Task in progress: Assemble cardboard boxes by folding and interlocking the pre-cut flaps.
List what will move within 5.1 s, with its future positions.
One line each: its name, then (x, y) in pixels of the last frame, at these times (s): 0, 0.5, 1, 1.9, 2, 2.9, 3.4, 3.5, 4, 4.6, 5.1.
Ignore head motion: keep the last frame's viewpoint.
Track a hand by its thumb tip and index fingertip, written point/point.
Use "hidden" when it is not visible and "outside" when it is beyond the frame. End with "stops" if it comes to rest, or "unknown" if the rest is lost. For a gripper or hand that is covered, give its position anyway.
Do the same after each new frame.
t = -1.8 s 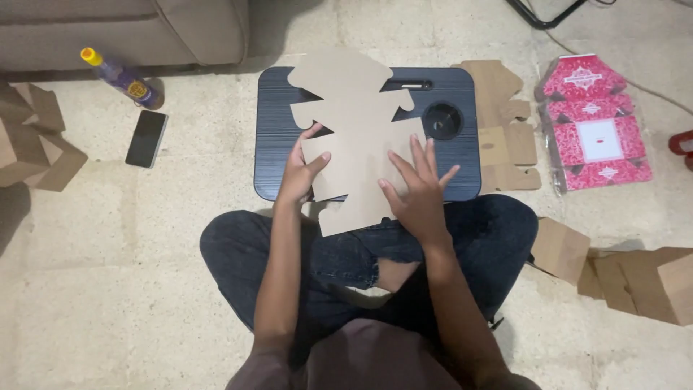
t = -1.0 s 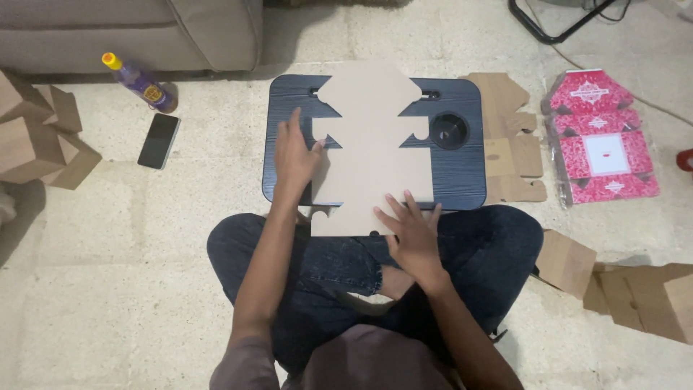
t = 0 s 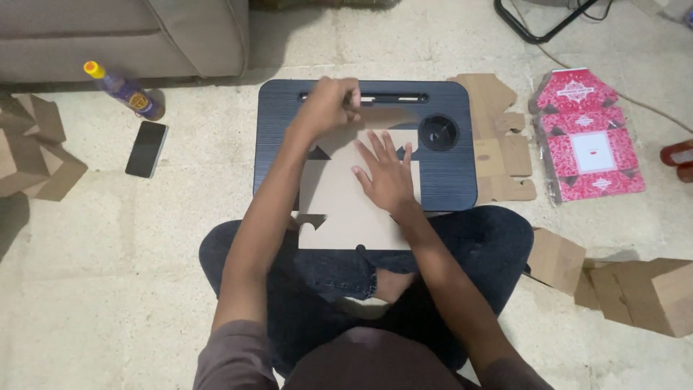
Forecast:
plain brown die-cut cardboard box blank: (357, 179) (357, 197) (356, 192) (357, 165) (358, 156) (364, 191) (360, 191) (359, 190) (363, 189) (360, 204) (352, 175)
left hand: (354, 121)/(358, 109) (349, 204)/(344, 181) (350, 169)/(347, 136) (327, 70)/(316, 92) (321, 56)/(297, 81) (322, 169)/(334, 158) (335, 179)/(345, 162) (347, 185)/(349, 164) (347, 193)/(336, 152) (336, 208)/(338, 157) (322, 158)/(320, 147)
right hand: (353, 167)/(356, 144) (388, 195)/(395, 198) (349, 161)/(355, 127) (398, 124)/(397, 104) (408, 135)/(403, 124) (401, 169)/(389, 164) (352, 173)/(371, 157) (350, 177)/(368, 155) (373, 173)/(369, 151) (390, 169)/(388, 164) (396, 126)/(389, 116)

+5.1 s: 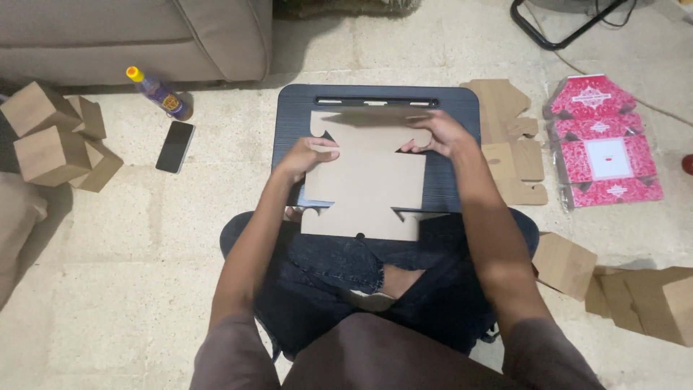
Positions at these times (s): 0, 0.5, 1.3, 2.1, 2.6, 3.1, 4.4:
plain brown die-cut cardboard box blank: (365, 171) (371, 121) (403, 170) (384, 182) (376, 202) (378, 198) (403, 155)
left hand: (337, 155)/(335, 144) (340, 127)/(339, 117) (339, 140)/(340, 132) (359, 124)/(363, 108) (375, 177)/(373, 141) (367, 180)/(359, 137) (330, 153)/(323, 143)
right hand: (408, 125)/(402, 115) (414, 127)/(453, 100) (340, 233)/(329, 225) (391, 121)/(387, 113) (372, 178)/(365, 138) (397, 167)/(408, 130) (350, 162)/(352, 135)

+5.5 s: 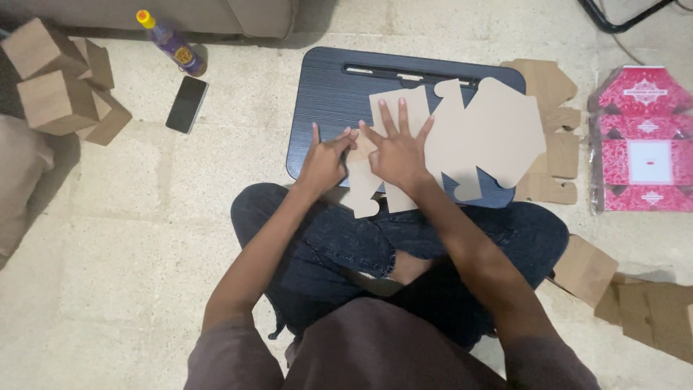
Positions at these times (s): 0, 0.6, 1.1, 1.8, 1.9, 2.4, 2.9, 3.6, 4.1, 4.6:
plain brown die-cut cardboard box blank: (435, 143) (429, 162) (431, 161) (436, 158) (436, 155) (434, 155) (428, 157) (396, 155) (402, 164) (399, 166)
left hand: (345, 154)/(356, 151) (397, 109)/(382, 96) (378, 112)/(387, 99) (398, 150)/(407, 124) (393, 157)/(404, 133) (383, 170)/(403, 131) (400, 164)/(388, 122) (369, 114)/(392, 78) (414, 141)/(416, 139) (393, 154)/(412, 137)
right hand: (378, 153)/(361, 126) (398, 156)/(405, 134) (399, 163)/(400, 142) (403, 156)/(408, 127) (404, 158)/(403, 137) (396, 169)/(396, 119) (414, 161)/(417, 133) (421, 137)/(422, 94) (425, 149)/(420, 138) (405, 166)/(416, 135)

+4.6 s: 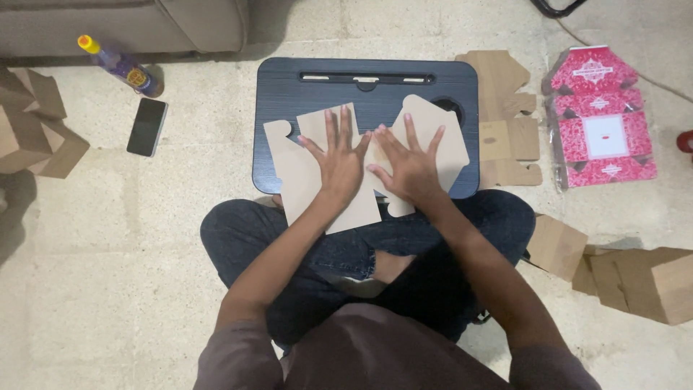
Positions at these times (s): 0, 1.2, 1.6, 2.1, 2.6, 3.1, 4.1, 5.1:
plain brown die-cut cardboard box blank: (363, 166) (339, 165) (339, 163) (336, 165) (341, 153) (377, 216) (321, 156) (324, 163)
left hand: (355, 155)/(372, 136) (381, 136)/(384, 133) (388, 155)/(396, 144) (375, 154)/(386, 141) (260, 211)/(234, 202) (325, 190)/(302, 164) (372, 124)/(378, 85) (364, 160)/(382, 140)
right hand: (368, 166)/(376, 134) (413, 137)/(412, 134) (411, 163)/(395, 139) (422, 158)/(430, 118) (419, 170)/(424, 189) (338, 330)/(325, 311) (398, 127)/(398, 117) (404, 166)/(400, 133)

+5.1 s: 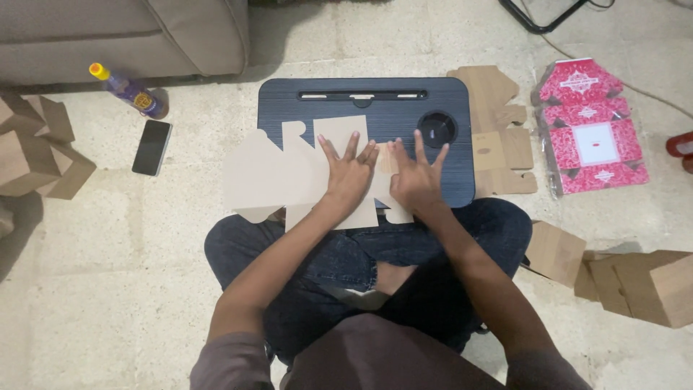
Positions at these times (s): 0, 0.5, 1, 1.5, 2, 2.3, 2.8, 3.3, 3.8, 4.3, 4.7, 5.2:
plain brown die-cut cardboard box blank: (323, 175) (316, 181) (335, 182) (331, 177) (333, 178) (335, 175) (334, 187) (345, 176) (348, 179) (355, 172) (357, 172) (354, 165)
left hand: (361, 171)/(378, 152) (337, 160)/(335, 111) (346, 161)/(338, 123) (340, 147)/(344, 133) (341, 191)/(356, 160) (334, 185)/(348, 155) (343, 153)/(342, 151) (324, 161)/(315, 124) (319, 155)/(320, 140) (312, 187)/(326, 164) (307, 191)/(314, 163) (324, 164)/(325, 150)
right hand: (400, 176)/(395, 144) (379, 156)/(380, 152) (387, 141)/(374, 109) (371, 151)/(368, 140) (374, 183)/(362, 155) (352, 179)/(364, 140) (373, 153)/(376, 151) (379, 134)/(376, 99) (338, 152)/(336, 149) (340, 177)/(326, 155) (347, 182)/(331, 153) (358, 167)/(338, 146)

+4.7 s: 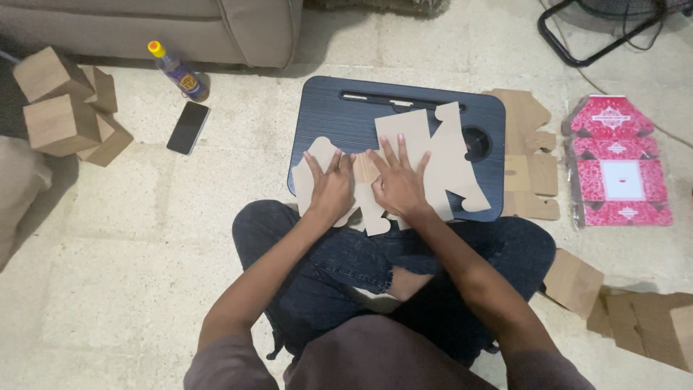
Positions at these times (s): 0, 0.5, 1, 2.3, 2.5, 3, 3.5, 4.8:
plain brown die-cut cardboard box blank: (392, 173) (388, 166) (401, 176) (419, 173) (425, 177) (425, 180) (430, 168) (398, 170)
left hand: (342, 184)/(352, 158) (361, 161)/(363, 148) (334, 165)/(322, 141) (340, 168)/(344, 164) (347, 173)/(354, 163) (335, 180)/(348, 157) (355, 139)/(347, 154) (328, 134)/(312, 117)
right hand: (380, 181)/(368, 152) (392, 169)/(374, 147) (388, 142)/(397, 149) (381, 167)/(369, 163) (361, 183)/(335, 154) (362, 178)/(372, 141) (363, 142)/(376, 134) (462, 163)/(487, 146)

